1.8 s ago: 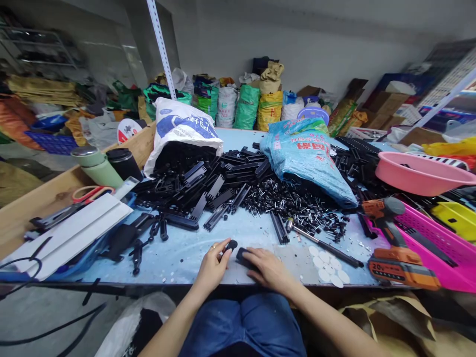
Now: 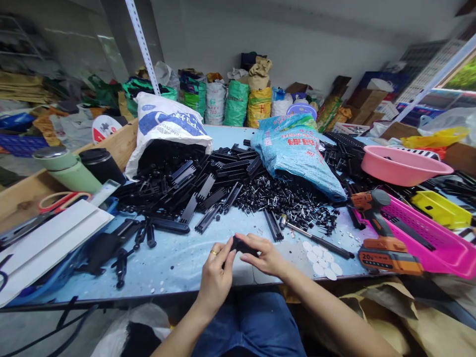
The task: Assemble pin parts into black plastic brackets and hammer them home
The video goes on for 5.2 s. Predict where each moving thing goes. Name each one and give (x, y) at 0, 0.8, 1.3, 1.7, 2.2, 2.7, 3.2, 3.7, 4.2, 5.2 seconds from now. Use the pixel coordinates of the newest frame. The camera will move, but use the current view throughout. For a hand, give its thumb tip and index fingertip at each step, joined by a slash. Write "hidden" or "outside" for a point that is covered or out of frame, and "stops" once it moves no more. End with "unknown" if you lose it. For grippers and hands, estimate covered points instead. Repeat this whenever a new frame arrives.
black plastic bracket housing: (245, 247) (243, 252) (243, 253) (246, 253) (240, 253) (233, 256) (237, 254) (239, 253) (238, 255) (238, 257)
short black plastic link: (228, 254) (230, 280) (231, 278) (232, 276) (232, 277) (232, 278) (232, 279) (231, 272) stops
long black forked plastic arm: hidden hidden hidden (261, 240) (268, 271) (267, 266) (262, 257) (266, 259) (266, 259) (281, 257)
left hand: (232, 252)/(235, 238) (232, 254)/(243, 245) (235, 257)/(238, 243) (242, 222)/(240, 218) (252, 253)/(255, 245) (261, 276)/(254, 253) (249, 243)/(246, 233) (219, 241)/(216, 247) (223, 247)/(217, 256) (233, 270)/(232, 258)
right hand: (242, 258)/(233, 235) (295, 214)/(297, 204) (287, 182)/(287, 178) (286, 257)/(283, 247) (271, 274)/(274, 265) (266, 270)/(271, 264) (261, 246)/(266, 242) (263, 242)/(259, 239) (260, 253)/(253, 250) (245, 268)/(240, 248)

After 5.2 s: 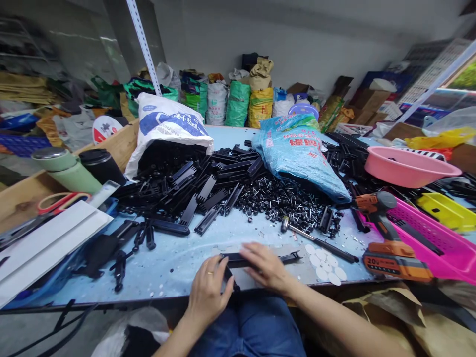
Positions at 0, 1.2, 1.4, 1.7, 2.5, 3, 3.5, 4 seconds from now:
black plastic bracket housing: (238, 260) (239, 263) (253, 318) (269, 320) (237, 221) stops
long black forked plastic arm: (283, 260) (265, 262) (286, 322) hidden hidden hidden hidden hidden
black plastic bracket housing: hidden hidden hidden hidden (302, 225) (255, 238) (249, 250) (253, 247)
short black plastic link: hidden hidden hidden hidden hidden (149, 205) (223, 209) (228, 224)
left hand: (233, 273)/(231, 260) (241, 255)/(230, 263) (238, 307)/(236, 305) (255, 340)/(265, 287) (153, 207)/(147, 201) (160, 203)/(154, 199) (224, 211)/(224, 205) (230, 224)/(229, 222)
right hand: (245, 271)/(240, 250) (265, 278)/(276, 263) (299, 314)/(293, 305) (265, 274)/(248, 254) (296, 220)/(297, 216) (250, 225)/(247, 227) (245, 257)/(239, 244) (250, 227)/(242, 220)

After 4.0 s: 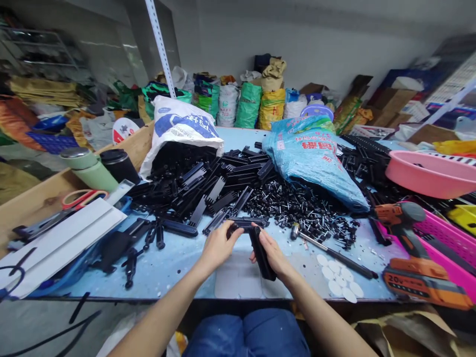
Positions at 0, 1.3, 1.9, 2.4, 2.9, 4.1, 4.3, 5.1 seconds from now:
black plastic bracket housing: (262, 253) (256, 266) (256, 273) (249, 264) (244, 261) (254, 262) stops
short black plastic link: (237, 228) (236, 265) hidden hidden hidden (239, 281) stops
long black forked plastic arm: hidden hidden hidden hidden (277, 278) (288, 276) stops
light blue woven sack: (312, 162) (310, 144) (311, 148) (312, 151) (313, 158) stops
left hand: (239, 228)/(238, 225) (239, 264)/(239, 245) (255, 273)/(263, 264) (241, 264)/(252, 255) (256, 266)/(262, 256) (274, 207)/(270, 204) (273, 210)/(268, 204) (227, 254)/(229, 252)
right hand: (259, 233)/(252, 224) (352, 128)/(344, 133) unknown

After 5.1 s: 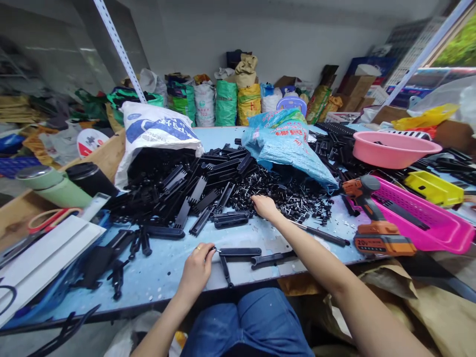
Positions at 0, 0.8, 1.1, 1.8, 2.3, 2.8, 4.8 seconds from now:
black plastic bracket housing: (240, 253) (240, 251) (241, 251) (242, 253) (242, 254) (241, 254) (229, 227)
left hand: (213, 249)/(216, 247) (218, 252)/(225, 240) (220, 251)/(228, 241) (229, 254)/(232, 240) (240, 264)/(238, 267) (231, 268)/(231, 275) (234, 234)/(236, 224)
right hand: (256, 203)/(253, 201) (248, 201)/(246, 199) (255, 218)/(254, 218) (260, 248)/(261, 254) (257, 260)/(247, 245) (225, 266)/(219, 251) (244, 164)/(247, 166)

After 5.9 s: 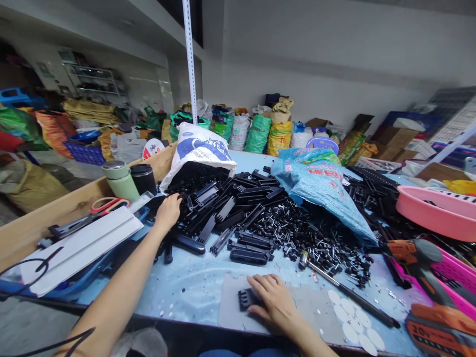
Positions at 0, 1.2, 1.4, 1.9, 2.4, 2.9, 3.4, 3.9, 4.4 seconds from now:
black plastic bracket housing: (251, 298) (266, 291) (260, 290) (248, 287) (243, 289) (255, 289) (268, 291) stops
short black plastic link: hidden (249, 299) hidden hidden hidden hidden (259, 306) stops
long black forked plastic arm: hidden hidden hidden (314, 295) (304, 303) (306, 306) (327, 319) stops
left hand: (183, 201)/(181, 196) (244, 281)/(240, 264) (247, 291)/(258, 277) (256, 294)/(262, 281) (272, 318)/(267, 286) (279, 293)/(277, 271) (271, 221)/(270, 219) (247, 263)/(248, 264) (245, 275)/(246, 278)
right hand: (250, 303)/(246, 281) (272, 263)/(268, 248) (317, 228)/(310, 218) (290, 291)/(292, 286) (278, 313)/(283, 306) (286, 311)/(291, 305) (299, 255)/(298, 249) (299, 268)/(296, 268) (297, 295)/(291, 296)

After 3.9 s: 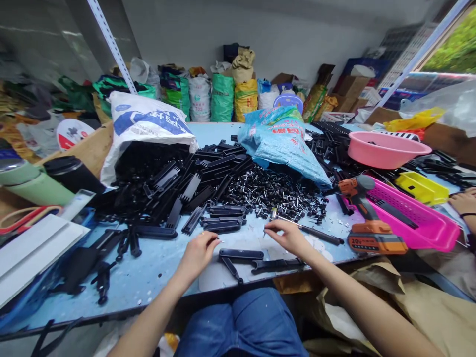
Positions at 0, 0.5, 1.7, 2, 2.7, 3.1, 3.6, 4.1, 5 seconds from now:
black plastic bracket housing: (241, 255) (241, 256) (235, 261) (234, 260) (236, 262) (236, 265) (238, 341) (219, 257) (200, 246)
long black forked plastic arm: (277, 266) (277, 266) (277, 266) (277, 266) (264, 265) (276, 257) (279, 328) hidden hidden
left hand: (217, 237)/(218, 238) (216, 248)/(218, 251) (235, 269)/(232, 275) (232, 269)/(230, 273) (243, 246)/(236, 254) (239, 248)/(234, 257) (218, 337)/(236, 331) (237, 268)/(239, 250) (151, 191)/(139, 197)
right hand: (265, 228)/(263, 228) (264, 250)/(259, 252) (227, 260)/(218, 254) (228, 262)/(221, 253) (260, 270)/(270, 258) (252, 276)/(246, 254) (293, 337)/(283, 322) (241, 210)/(237, 209) (219, 251)/(212, 231)

